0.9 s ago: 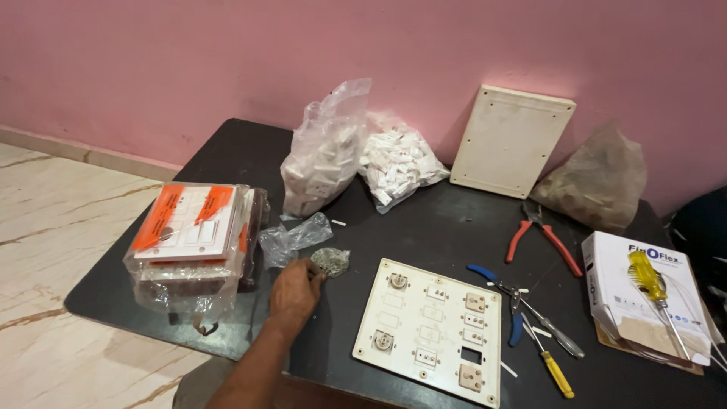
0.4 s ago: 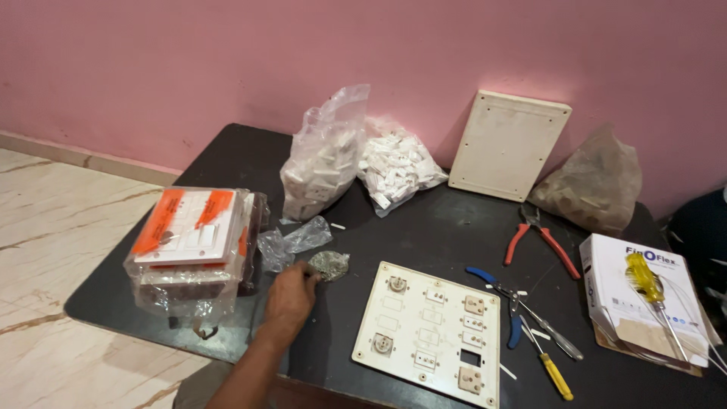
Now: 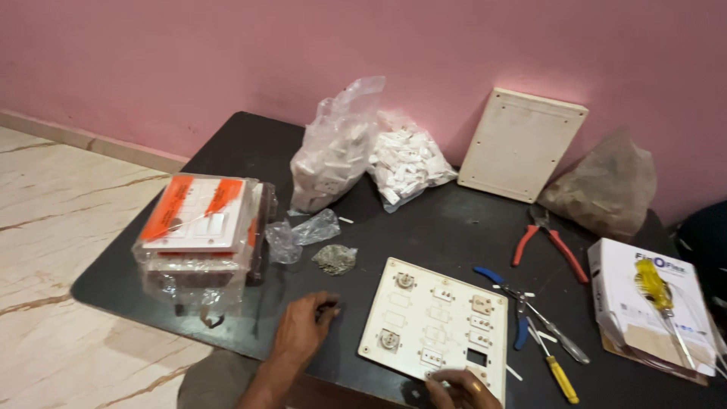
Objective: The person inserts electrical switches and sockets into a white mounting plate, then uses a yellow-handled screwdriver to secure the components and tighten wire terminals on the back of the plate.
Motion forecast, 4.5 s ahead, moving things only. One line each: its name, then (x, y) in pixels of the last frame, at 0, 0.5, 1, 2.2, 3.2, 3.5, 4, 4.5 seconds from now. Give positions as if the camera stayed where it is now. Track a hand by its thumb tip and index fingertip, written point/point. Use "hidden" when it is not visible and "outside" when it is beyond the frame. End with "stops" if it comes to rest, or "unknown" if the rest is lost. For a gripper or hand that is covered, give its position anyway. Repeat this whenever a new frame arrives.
left hand: (336, 309)/(336, 298) (367, 363)/(370, 360) (365, 338)/(362, 353) (347, 325)/(341, 329) (311, 343)/(312, 357) (379, 387)/(375, 405) (382, 349)/(346, 328) (393, 351)/(364, 327)
right hand: (434, 373)/(437, 362) (383, 367)/(380, 361) (378, 359)/(375, 348) (357, 344)/(357, 335) (347, 324)/(343, 316) (388, 400)/(385, 384) (502, 386)/(504, 386) (490, 386)/(492, 383)

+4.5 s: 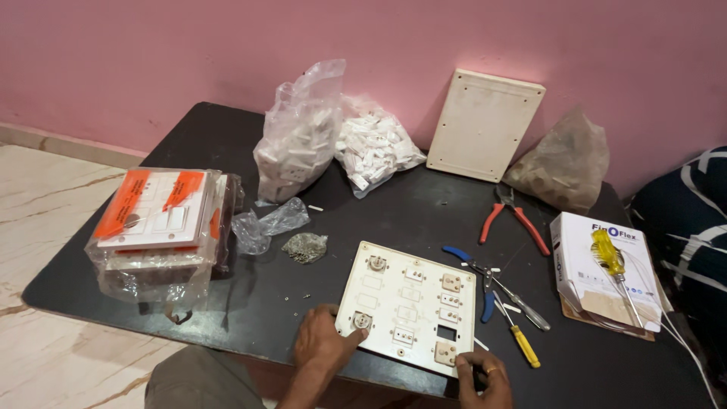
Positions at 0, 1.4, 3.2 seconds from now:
white switchboard mounting plate: (408, 307) (484, 346) hidden
small white fan regulator module: (361, 322) (418, 295) (359, 322)
left hand: (365, 334)/(336, 313) (409, 267)/(419, 278) (369, 339)/(354, 295)
right hand: (461, 361)/(463, 358) (550, 356)/(530, 342) unknown

